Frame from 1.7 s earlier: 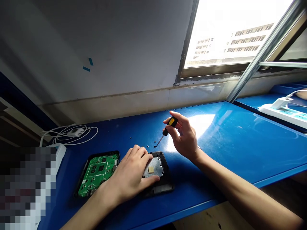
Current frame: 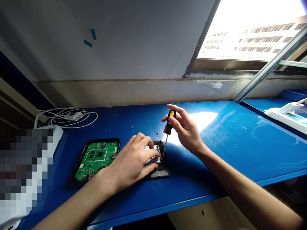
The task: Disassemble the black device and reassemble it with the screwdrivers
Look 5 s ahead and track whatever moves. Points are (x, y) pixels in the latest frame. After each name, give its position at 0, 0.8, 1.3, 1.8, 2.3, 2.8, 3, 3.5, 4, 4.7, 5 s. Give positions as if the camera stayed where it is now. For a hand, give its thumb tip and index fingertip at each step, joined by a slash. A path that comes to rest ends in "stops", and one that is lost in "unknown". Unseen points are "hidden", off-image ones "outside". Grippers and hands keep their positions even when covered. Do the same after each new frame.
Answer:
black and yellow screwdriver: (168, 128) (169, 128) (169, 128) (170, 128) (171, 129) (172, 134) (173, 138) (174, 137) (172, 138) (172, 138) (172, 140)
left hand: (155, 163)/(158, 159) (160, 164)/(158, 164) (162, 164)/(158, 163) (161, 164)/(159, 163) (161, 164)/(159, 163) (152, 151)/(153, 149) (150, 151)/(153, 146) stops
right hand: (169, 117)/(166, 106) (170, 116)/(168, 106) (170, 116)/(168, 106) (170, 118)/(169, 107) (170, 120)/(170, 108) (175, 132)/(173, 110) (180, 136)/(174, 116) (179, 131)/(176, 114) (179, 130)/(174, 111) (181, 130)/(172, 114) (178, 136)/(172, 118)

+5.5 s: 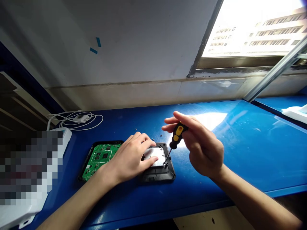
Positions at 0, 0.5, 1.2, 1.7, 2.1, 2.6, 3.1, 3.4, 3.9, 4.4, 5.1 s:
black and yellow screwdriver: (175, 142) (174, 141) (179, 140) (176, 142) (176, 145) (175, 141) (177, 143) (177, 144) (180, 142) (179, 122) (176, 127)
black device cover with metal plate: (156, 162) (156, 162) (163, 165) (164, 165) (164, 165) (160, 161) (161, 161) (159, 161) stops
left hand: (155, 157)/(156, 147) (152, 190)/(159, 152) (162, 190)/(164, 150) (163, 188)/(161, 147) (164, 187)/(162, 149) (160, 181)/(157, 151) (160, 182)/(158, 150) (160, 182)/(158, 153) (158, 180)/(158, 151) (158, 182)/(159, 149) (152, 187)/(151, 147)
right hand: (182, 134)/(174, 116) (179, 135)/(175, 116) (184, 133)/(178, 114) (185, 134)/(176, 117) (186, 138)/(178, 125) (185, 133)/(178, 117) (183, 133)/(178, 119) (182, 136)/(178, 121) (177, 135)/(172, 120) (176, 117)/(180, 105) (177, 117)/(181, 106)

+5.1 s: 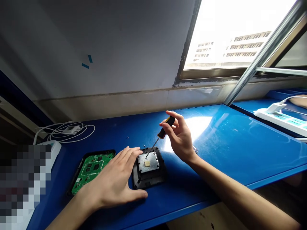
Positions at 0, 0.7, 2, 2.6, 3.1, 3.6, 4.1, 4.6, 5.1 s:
black and yellow screwdriver: (163, 133) (154, 138) (154, 139) (155, 140) (155, 139) (153, 140) (133, 145) (135, 147) (130, 145)
left hand: (144, 194)/(143, 153) (141, 191)/(140, 160) (142, 191)/(138, 166) (142, 192)/(138, 169) stops
right hand: (163, 124)/(166, 113) (157, 130)/(159, 121) (159, 130)/(159, 120) (159, 130)/(159, 120) (159, 130)/(159, 121) (156, 133)/(158, 122) (136, 145)/(125, 128) (141, 143)/(131, 129) (135, 140)/(122, 125)

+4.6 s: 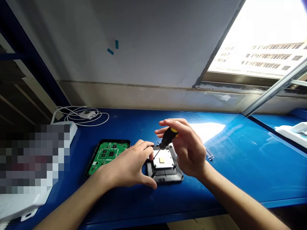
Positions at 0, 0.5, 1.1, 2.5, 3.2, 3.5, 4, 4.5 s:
right hand: (168, 139)/(165, 123) (163, 134)/(159, 117) (167, 135)/(166, 122) (159, 137)/(162, 126) (170, 139)/(162, 124) (161, 136)/(159, 122) (161, 138)/(161, 120) (166, 138)/(161, 123)

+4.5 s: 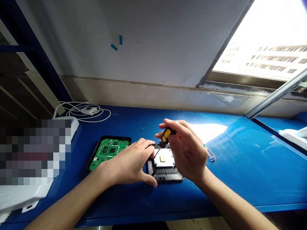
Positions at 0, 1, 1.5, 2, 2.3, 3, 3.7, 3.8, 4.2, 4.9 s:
black and yellow screwdriver: (164, 141) (164, 140) (167, 140) (166, 137) (168, 138) (167, 137) (167, 136) (167, 136) (168, 135) (166, 137)
right hand: (169, 136)/(165, 121) (163, 133)/(161, 120) (170, 135)/(165, 117) (165, 133)/(163, 114) (165, 132)/(163, 116) (165, 131)/(163, 118) (166, 131)/(165, 117) (166, 130)/(165, 117) (167, 129)/(166, 116) (167, 133)/(164, 118)

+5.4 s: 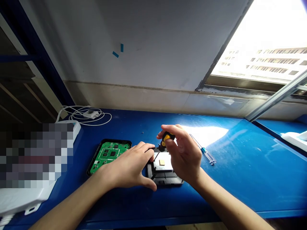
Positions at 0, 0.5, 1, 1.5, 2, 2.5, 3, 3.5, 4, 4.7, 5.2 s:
black and yellow screwdriver: (163, 144) (161, 144) (183, 128) (184, 147) (188, 147) stops
black device cover with metal plate: (164, 167) (164, 167) (166, 167) (171, 167) (179, 166) (181, 166) (181, 166) (181, 166) (181, 166) (168, 164) (167, 164)
black case with green circuit board: (109, 158) (109, 158) (109, 158) (109, 158) (109, 158) (109, 158) (121, 162) (141, 163) stops
left hand: (156, 191)/(151, 167) (155, 191)/(151, 166) (155, 192)/(151, 165) (155, 191)/(151, 167) (162, 190)/(160, 166) (113, 176)/(121, 131) (120, 183)/(127, 140) (142, 184)/(143, 142) (135, 191)/(140, 141) (133, 191)/(136, 143) (131, 191)/(135, 141)
right hand: (163, 138)/(160, 127) (161, 136)/(159, 127) (174, 124)/(182, 106) (175, 137)/(173, 132) (175, 132)/(176, 128) (172, 132)/(172, 124) (171, 132)/(173, 121) (169, 134)/(170, 122) (161, 152)/(159, 143) (162, 184)/(155, 160) (162, 185)/(155, 158)

